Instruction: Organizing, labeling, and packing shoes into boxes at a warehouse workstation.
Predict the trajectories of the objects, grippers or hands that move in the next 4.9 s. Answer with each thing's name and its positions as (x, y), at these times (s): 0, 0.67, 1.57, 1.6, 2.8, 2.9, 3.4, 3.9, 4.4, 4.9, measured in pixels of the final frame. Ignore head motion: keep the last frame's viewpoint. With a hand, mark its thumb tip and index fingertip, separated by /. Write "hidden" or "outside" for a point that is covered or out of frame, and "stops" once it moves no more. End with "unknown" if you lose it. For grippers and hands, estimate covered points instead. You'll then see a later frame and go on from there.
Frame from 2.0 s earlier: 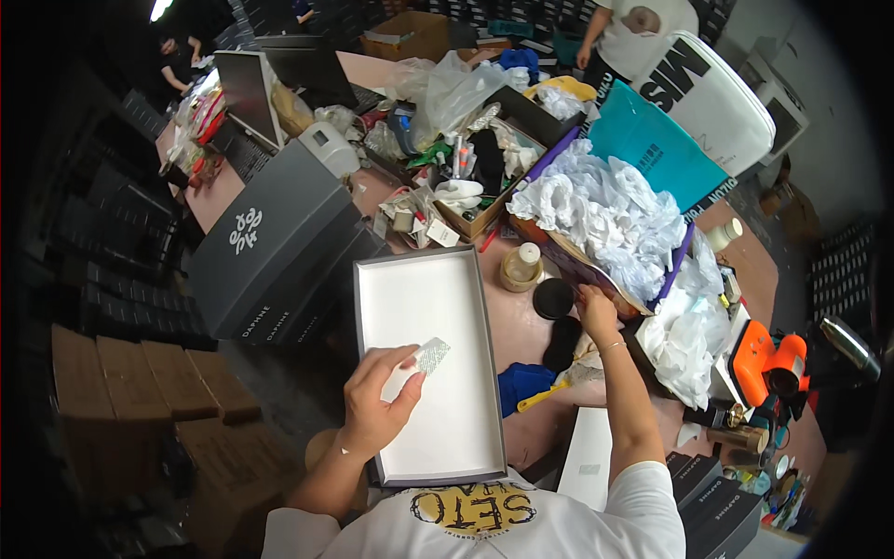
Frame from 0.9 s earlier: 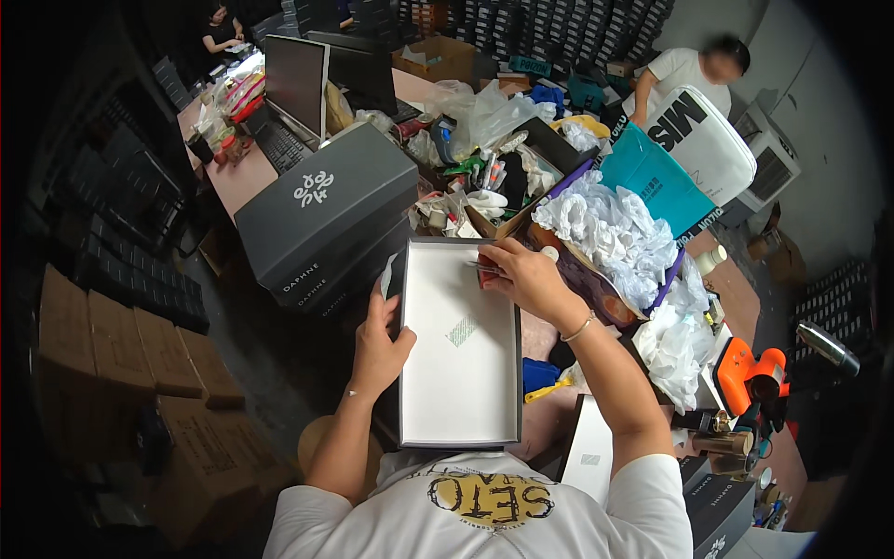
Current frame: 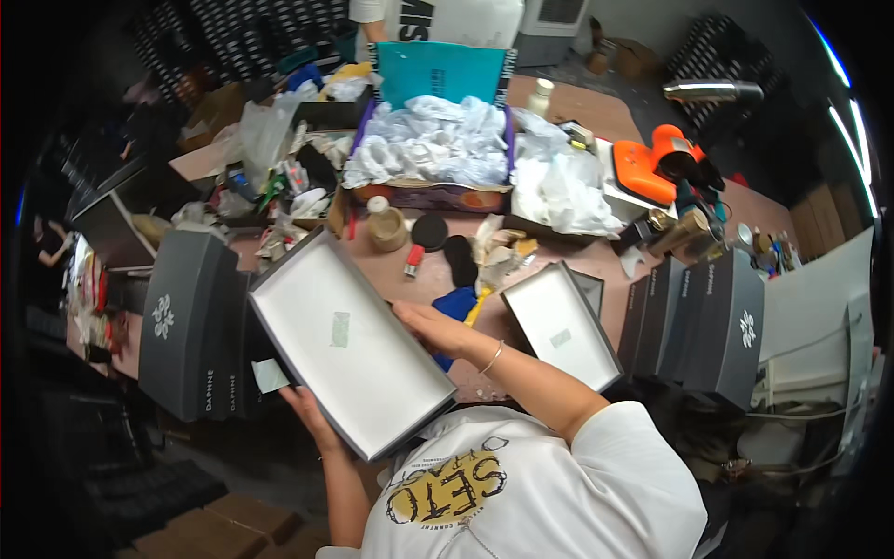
gray shoebox lid with white interior: (352, 344) (592, 307) stops
gray shoebox lid with white interior: hidden (338, 350) (351, 340) (351, 340) (348, 296) (350, 328) (343, 330) stops
pale green sticker: (339, 330) (593, 302) hidden hidden hidden hidden hidden hidden hidden hidden
pale green sticker: (270, 375) (535, 302) (296, 385) (296, 386) (268, 387) (266, 358) (307, 338) (322, 351) (327, 353) (327, 358)
left hand: (301, 387)/(283, 365) (570, 336)/(536, 306) (317, 390)/(300, 386) (313, 390)/(301, 383) (275, 399)/(259, 378) (266, 371)/(265, 355) (293, 345)/(305, 342) (316, 361)/(323, 355) (320, 364)/(328, 357) (321, 366)/(329, 361)
right hand: (401, 300)/(386, 307) (636, 295)/(617, 300) (406, 340)/(405, 353) (410, 338)/(406, 352) (364, 376)/(384, 374) (344, 394)/(362, 391) (332, 349)/(334, 337) (332, 360)/(338, 355) stops

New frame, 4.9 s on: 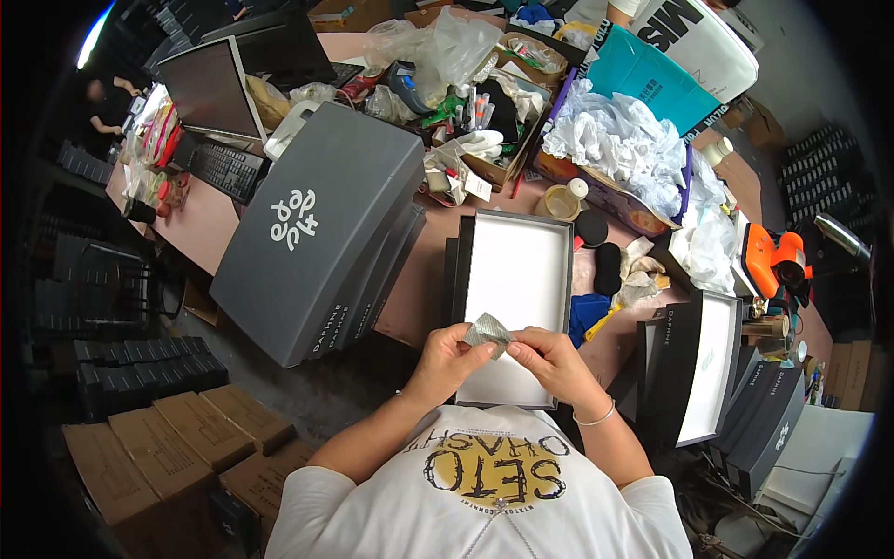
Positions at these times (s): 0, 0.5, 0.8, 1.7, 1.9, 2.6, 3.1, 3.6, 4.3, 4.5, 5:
gray shoebox lid with white interior: (514, 305) (514, 305) (514, 305) (514, 305) (514, 305) (514, 305) (514, 305) (514, 305) (524, 320) (596, 321) (581, 339)
gray shoebox base with white interior: (464, 266) (464, 266) (464, 266) (464, 266) (464, 266) (464, 266) (464, 266) (464, 266) (464, 266) (464, 266) (481, 300)
small red stamp: (577, 242) (577, 242) (577, 242) (577, 242) (577, 242) (592, 266) (530, 245) (602, 248) (595, 292) hidden hidden
small metal snips: hidden hidden hidden (611, 280) (596, 250) hidden hidden hidden (572, 311) hidden hidden
pale green sticker: (487, 333) (490, 334) (508, 320) (512, 332) (512, 332) hidden hidden hidden (516, 331) (580, 336) (573, 345)
pale green sticker: hidden hidden (490, 348) hidden hidden hidden hidden hidden (453, 289) (489, 293) (422, 303)
left hand: (492, 346)/(498, 340) (496, 351)/(503, 344) (496, 357)/(501, 347) (509, 326)/(517, 275) (508, 325)/(512, 272) (503, 357)/(520, 322) (507, 367)/(526, 336) (512, 362)/(524, 329) (464, 325)/(447, 287) (520, 338)/(489, 285) (449, 328)/(416, 293)
right hand: (507, 350)/(502, 341) (504, 348)/(501, 339) (516, 341)/(518, 340) (596, 288)/(594, 300) (581, 254)/(586, 266) (596, 265)/(595, 269) (529, 256)/(538, 244) (606, 256)/(604, 265) (565, 324)/(567, 296) (615, 341)/(626, 305) (603, 346)/(616, 322)

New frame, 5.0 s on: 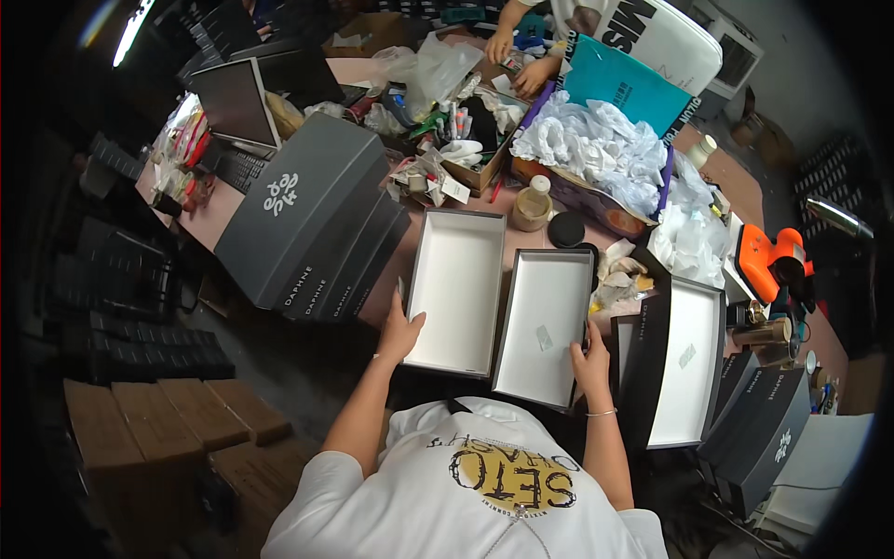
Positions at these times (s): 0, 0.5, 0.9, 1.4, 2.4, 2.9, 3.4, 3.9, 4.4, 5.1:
gray shoebox lid with white interior: (545, 327) (519, 279) stops
gray shoebox base with white interior: (455, 291) (533, 284) (559, 308) stops
gray shoebox lid with white interior: hidden (447, 295) (443, 299) (465, 301) (439, 281) (431, 253) (432, 250) (467, 284) (467, 292) (458, 284)
gray shoebox base with white interior: hidden hidden hidden hidden (442, 361) (502, 254) stops
pale green sticker: (400, 288) hidden hidden hidden hidden (391, 270) (383, 262) (419, 260) (467, 266) (470, 277)
left hand: (422, 313)/(395, 279) (485, 325)/(470, 279) (435, 314)/(407, 277) (446, 325)/(421, 298) (405, 298)/(407, 288) (405, 312)/(387, 265) (409, 299)/(385, 254) (420, 266)/(423, 260) (472, 276)/(462, 267) (468, 283)/(462, 289)
right hand: (576, 342)/(592, 320) (575, 327)/(589, 304) (514, 325)/(510, 324) (506, 321)/(507, 308) (491, 308)/(476, 314) (491, 270)/(473, 272) (473, 267)/(465, 276) (430, 329)/(440, 330) (441, 341)/(450, 343) (477, 275)/(479, 280)

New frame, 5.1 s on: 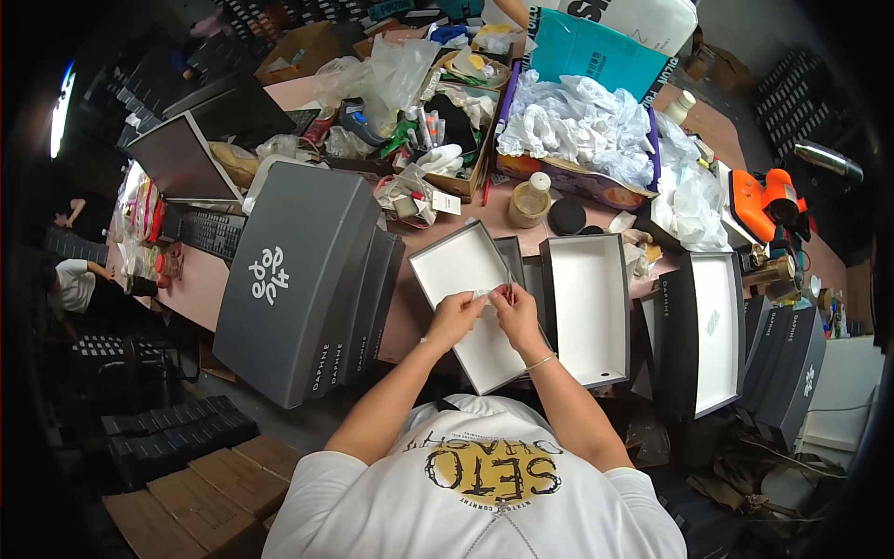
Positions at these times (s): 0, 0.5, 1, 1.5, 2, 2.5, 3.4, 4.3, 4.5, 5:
gray shoebox lid with white interior: (532, 277) (532, 277) (532, 277) (532, 277) (532, 277) (532, 277) (577, 355) (544, 351) stops
gray shoebox base with white interior: (585, 310) (585, 310) (585, 310) (583, 311) (656, 244) (671, 211) (661, 236) stops
gray shoebox lid with white interior: (472, 305) (468, 302) (473, 317) (466, 315) (476, 319) (471, 318) (482, 321) (434, 317) stops
small red stamp: hidden hidden hidden hidden hidden hidden (566, 276) (518, 259) (457, 258) (466, 241)
small metal snips: (508, 291) (474, 283) (552, 292) (620, 301) hidden hidden (606, 341) hidden hidden hidden
pale green sticker: hidden hidden hidden hidden (559, 330) (559, 330) (576, 368) (550, 358) stops
pale green sticker: (483, 295) (466, 289) (473, 310) (466, 309) (476, 311) (472, 312) (478, 310) (434, 308) stops
left hand: (482, 301)/(477, 309) (445, 318)/(418, 294) (438, 317)/(425, 290) (441, 325)/(431, 304) (447, 323)/(434, 300) (446, 330)/(430, 308) (441, 336)/(439, 320) (399, 341)/(386, 317) (406, 343)/(388, 312) (406, 345)/(386, 314)
right hand: (490, 292)/(492, 295) (474, 293)/(482, 287) (515, 310)/(518, 297) (626, 310)/(631, 302) (701, 268)/(708, 249) (657, 218)/(661, 217) (608, 350)/(610, 342) (519, 275)/(527, 244) (467, 262)/(463, 246) (470, 250)/(471, 230)

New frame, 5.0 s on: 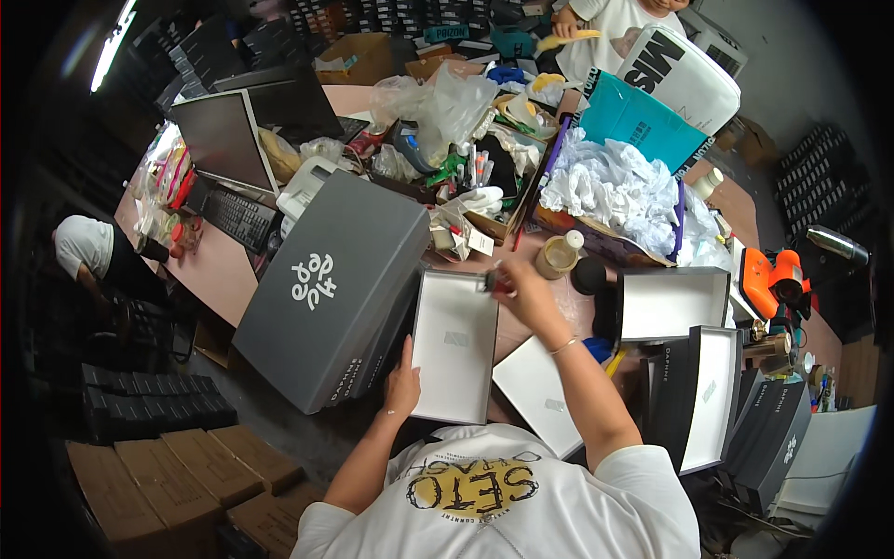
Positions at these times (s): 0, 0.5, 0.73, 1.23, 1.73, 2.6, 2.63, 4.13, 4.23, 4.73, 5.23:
gray shoebox lid with white interior: (453, 345) (451, 346) (454, 346) (455, 345) (463, 345) (577, 380) stops
gray shoebox lid with white interior: (321, 284) (321, 284) (321, 284) (321, 284) (321, 284) (321, 284) (321, 284) (199, 238) (205, 238) (192, 239) (221, 193)
shoes wrapped in white paper: hidden hidden hidden hidden hidden hidden hidden (332, 261) (335, 263) (472, 302) (493, 328)
small red stamp: (497, 282) (526, 299) (526, 299) (518, 216) (507, 197) (507, 197) (507, 197) hidden hidden hidden hidden
pale green sticker: (455, 338) (455, 338) (458, 337) (458, 338) (465, 337) (582, 374) stops
left hand: (417, 369)/(404, 336) (416, 370)/(402, 337) (419, 368)/(406, 341) (424, 369)/(408, 349) (428, 367)/(417, 345) (269, 348)/(257, 341) (226, 319)/(213, 306) (185, 275)/(196, 255) (188, 274)/(200, 255) (178, 271)/(193, 259) (181, 263)/(197, 241)
right hand: (499, 292)/(504, 272) (549, 304)/(562, 291) (554, 306)/(569, 285) (518, 239)/(534, 206) (486, 401)/(499, 382) (557, 397)/(561, 377) (539, 396)/(538, 375) (321, 329)/(339, 298) (323, 319)/(342, 296) (481, 372)/(521, 314) (464, 366)/(475, 355)

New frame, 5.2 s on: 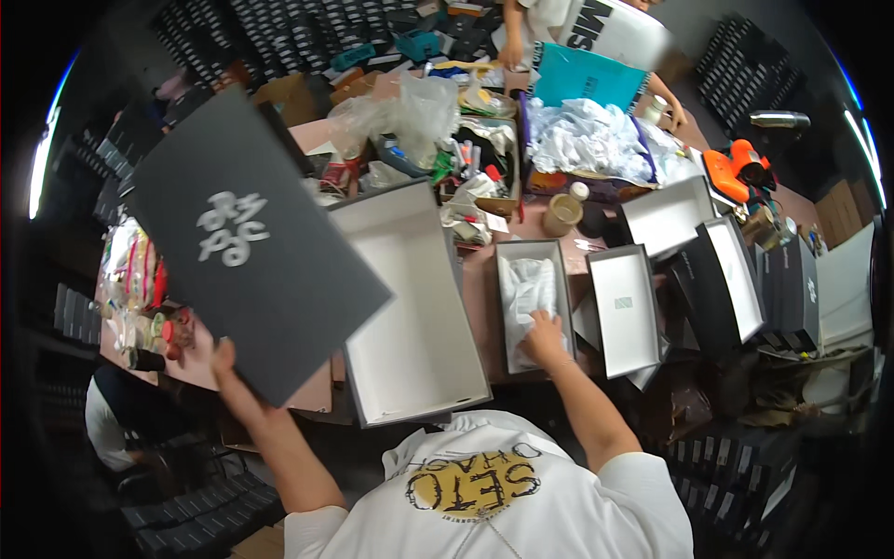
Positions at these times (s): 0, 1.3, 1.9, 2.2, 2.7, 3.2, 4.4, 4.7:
gray shoebox lid with white interior: (251, 242) (452, 297) (442, 281) (467, 267) (379, 383) (322, 482) (285, 429) (298, 380)
gray shoebox base with white interior: (409, 307) (382, 344) (439, 400) (450, 362) (380, 414) (320, 454) (341, 428) hidden
shoes wrapped in white paper: (532, 296) hidden hidden hidden hidden hidden (511, 319) (511, 319)
left hand: (222, 343)/(228, 313) (354, 339)/(357, 316) (373, 342)/(370, 317) (397, 338)/(367, 311) (230, 444)/(233, 422) (317, 509)/(327, 476) (277, 462)/(292, 437) (291, 405)/(282, 417)
right hand: (520, 342)/(527, 327) (488, 324)/(484, 306) (496, 281)/(480, 259) (498, 267)/(483, 244) (357, 370)/(346, 341) (275, 469)/(268, 432) (399, 483)/(375, 464) (398, 469)/(376, 437)

